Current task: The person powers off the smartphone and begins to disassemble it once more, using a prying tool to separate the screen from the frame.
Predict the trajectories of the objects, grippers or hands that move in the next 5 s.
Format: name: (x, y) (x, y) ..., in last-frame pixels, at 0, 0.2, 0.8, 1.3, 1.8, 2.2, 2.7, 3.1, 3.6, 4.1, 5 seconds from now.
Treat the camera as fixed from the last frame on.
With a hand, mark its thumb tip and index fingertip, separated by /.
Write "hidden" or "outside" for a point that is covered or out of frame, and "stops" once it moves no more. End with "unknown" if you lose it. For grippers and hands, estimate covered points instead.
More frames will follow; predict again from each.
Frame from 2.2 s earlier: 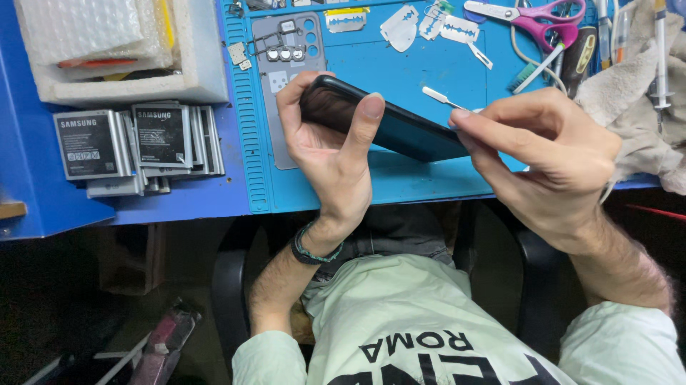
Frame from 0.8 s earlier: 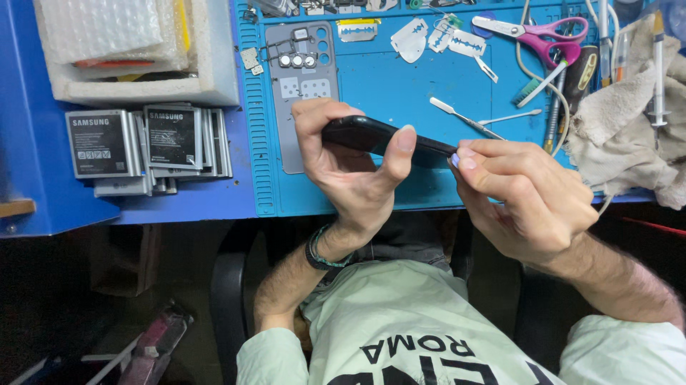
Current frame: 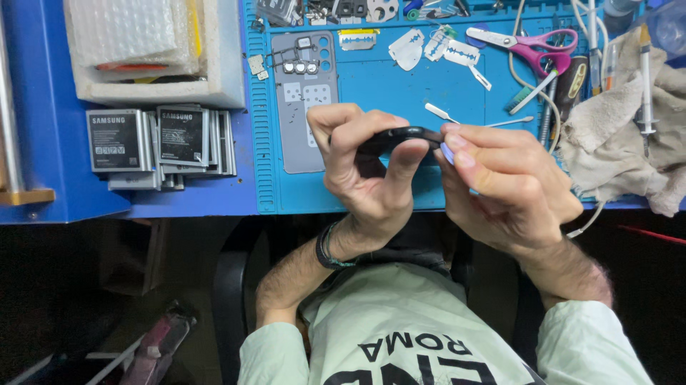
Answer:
smartphone body with screen and battery: (399, 139) (421, 144) (500, 118) (507, 121) (477, 119) (462, 119) (522, 115) (480, 161) (470, 157) (472, 157) (354, 195)
blue plastic pry pick: (448, 154) (476, 164) (547, 131) (535, 135) (529, 133) (503, 126) (599, 124) (524, 166) (510, 161) (510, 166) (480, 168)
left hand: (414, 155)/(400, 135) (428, 158)/(433, 133) (490, 113)/(487, 117) (496, 116)/(490, 127) (434, 137)/(473, 114) (432, 138)/(477, 112) (481, 141)/(495, 115) (491, 171)/(462, 164) (485, 165)/(453, 162) (487, 170)/(457, 163) (467, 155)/(454, 172)
right hand: (443, 156)/(465, 170) (465, 165)/(502, 183) (533, 128)/(576, 151) (534, 146)/(552, 151) (545, 152)/(541, 147) (521, 146)/(511, 137) (592, 121)/(625, 142) (516, 163)/(543, 174) (503, 161)/(531, 170) (501, 165)/(531, 176) (490, 171)/(496, 184)

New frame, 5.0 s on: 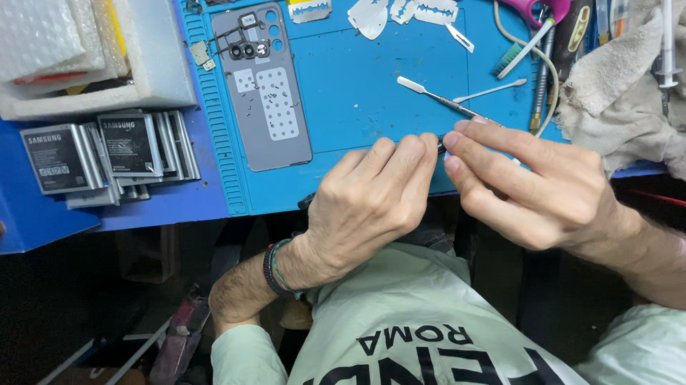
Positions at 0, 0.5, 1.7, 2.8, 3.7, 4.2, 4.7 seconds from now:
smartphone body with screen and battery: (309, 201) (310, 204) (375, 165) (363, 161) (359, 168) (381, 177) (394, 184)
blue plastic pry pick: (448, 158) (441, 175) (454, 154) (433, 163) (410, 168) (423, 177) (424, 191)
left hand: (431, 146)/(421, 164) (429, 153)/(420, 170) (397, 183)/(386, 159) (393, 181)/(378, 157) (397, 180)/(383, 167) (409, 180)/(389, 176) (422, 186)/(389, 183)
right hand: (459, 162)/(468, 175) (450, 178)/(456, 181) (468, 151)/(463, 162) (431, 160)/(448, 170) (407, 167)/(426, 174) (413, 171)/(443, 193) (409, 186)/(447, 203)

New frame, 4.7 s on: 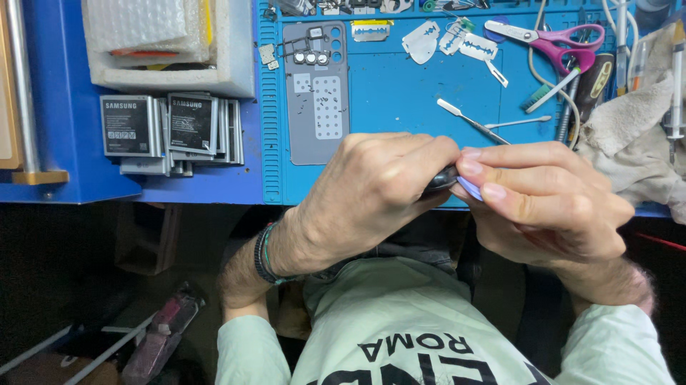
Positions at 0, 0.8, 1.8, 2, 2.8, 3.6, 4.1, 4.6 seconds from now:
smartphone body with screen and battery: (442, 180) (475, 171) (438, 102) (444, 109) (470, 129) (470, 154) (525, 139) (483, 117)
black phone midframe: hidden hidden hidden hidden hidden hidden (525, 139) (489, 113)
blue plastic pry pick: (469, 188) (520, 170) (523, 99) (528, 100) (517, 134) (485, 180) (610, 161) (606, 90)
left hand: (467, 184)/(438, 179) (484, 199)/(532, 110) (477, 125)/(473, 87) (480, 130)/(481, 92) (510, 141)/(516, 114) (507, 157)/(543, 126) (489, 201)/(526, 116) (427, 159)/(448, 72)
right hand: (453, 185)/(492, 199) (508, 175)/(545, 176) (503, 105)/(559, 110) (507, 104)/(560, 120) (558, 154)/(527, 133) (515, 203)/(501, 191) (625, 182)/(618, 160) (597, 87)/(623, 90)

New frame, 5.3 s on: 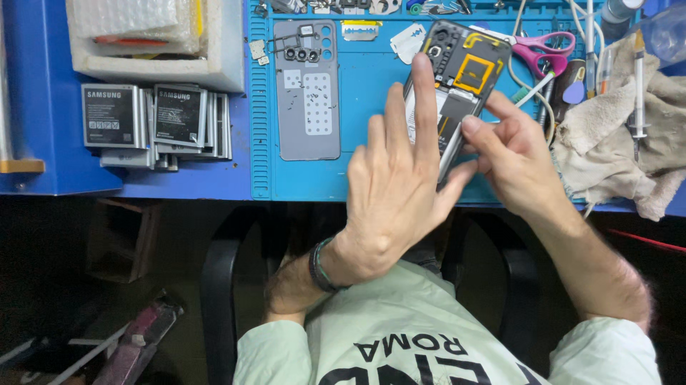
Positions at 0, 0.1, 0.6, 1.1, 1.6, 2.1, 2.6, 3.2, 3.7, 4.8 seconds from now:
smartphone body with screen and battery: (450, 102) (446, 115) (423, 182) (399, 158) (417, 139) (407, 135) (409, 137) (419, 147) stops
black phone midframe: (452, 96) (449, 109) (424, 185) (399, 164) (422, 144) (417, 141) (423, 141) (422, 150) stops
metal spatula pry tool: (498, 144) (498, 144) (498, 144) (477, 127) (498, 89) (479, 111) stops
left hand: (465, 183)/(420, 73) (483, 222)/(398, 93) (406, 218)/(432, 130) (414, 198)/(398, 104) (423, 189)/(425, 88) (390, 191)/(394, 94) (379, 194)/(394, 100) (377, 202)/(383, 112) (376, 199)/(373, 129) (377, 199)/(376, 131)
right hand: (468, 130)/(456, 95) (473, 117)/(462, 86) (428, 156)/(424, 151) (496, 156)/(511, 144) (528, 123)/(534, 113) (517, 134)/(533, 118) (455, 115)/(454, 94) (387, 95)/(379, 140) (396, 102)/(413, 147) (365, 79)/(394, 165)

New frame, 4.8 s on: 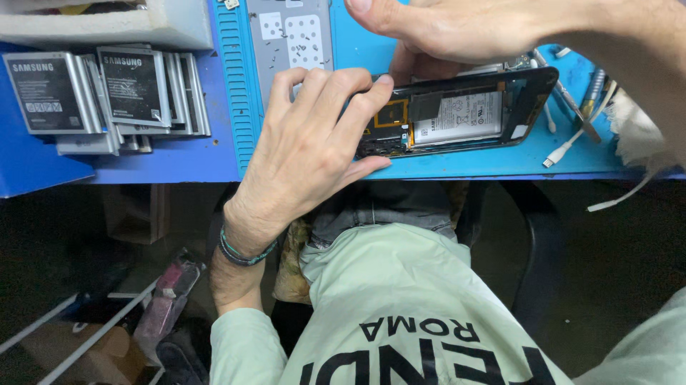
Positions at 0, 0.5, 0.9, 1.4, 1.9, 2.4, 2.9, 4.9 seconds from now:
black phone midframe: (450, 112) (455, 115) (464, 121) (463, 162) (467, 175) (468, 175) (475, 174) hidden
left hand: (387, 171)/(384, 87) (386, 169)/(384, 98) (392, 158)/(392, 109) (358, 123)/(366, 106) (392, 118)/(374, 131) (401, 123)/(375, 136) (393, 129)/(378, 132) (381, 156)/(374, 179)
right hand: (368, 12)/(408, 128) (383, 51)/(410, 115) (524, 146)/(514, 97) (539, 172)/(542, 150) (539, 180)/(531, 165) stops

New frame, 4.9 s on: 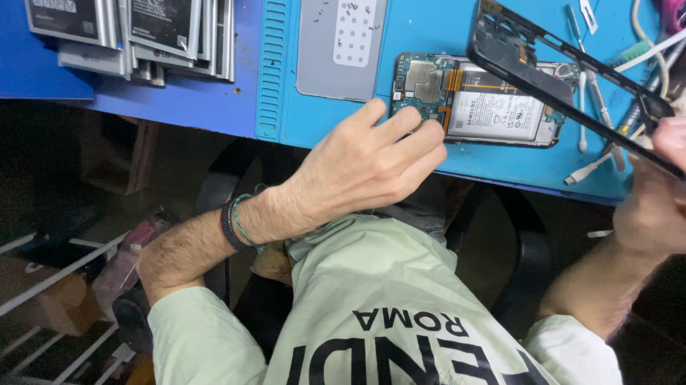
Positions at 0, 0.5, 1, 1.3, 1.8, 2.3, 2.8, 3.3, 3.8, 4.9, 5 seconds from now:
black phone midframe: hidden (411, 6) (358, 0) outside (348, 2) (344, 5) (355, 35) stops
small button with orange flex cable: hidden (280, 36) (268, 6) (270, 16) (266, 24) (300, 23) (324, 13) (343, 6) stops
thin gray side button: hidden hidden hidden hidden hidden hidden hidden (459, 141) (458, 137) (331, 26) (329, 16)
left hand: (429, 138)/(413, 162) (274, 50)/(265, 45) (264, 28)/(260, 28) (267, 28)/(263, 33) (263, 34)/(256, 39) (296, 34)/(290, 32) (357, 14)/(346, 4) (357, 63)/(350, 66) (456, 148)/(431, 156) (328, 21)/(334, 35) (306, 3)/(321, 23)

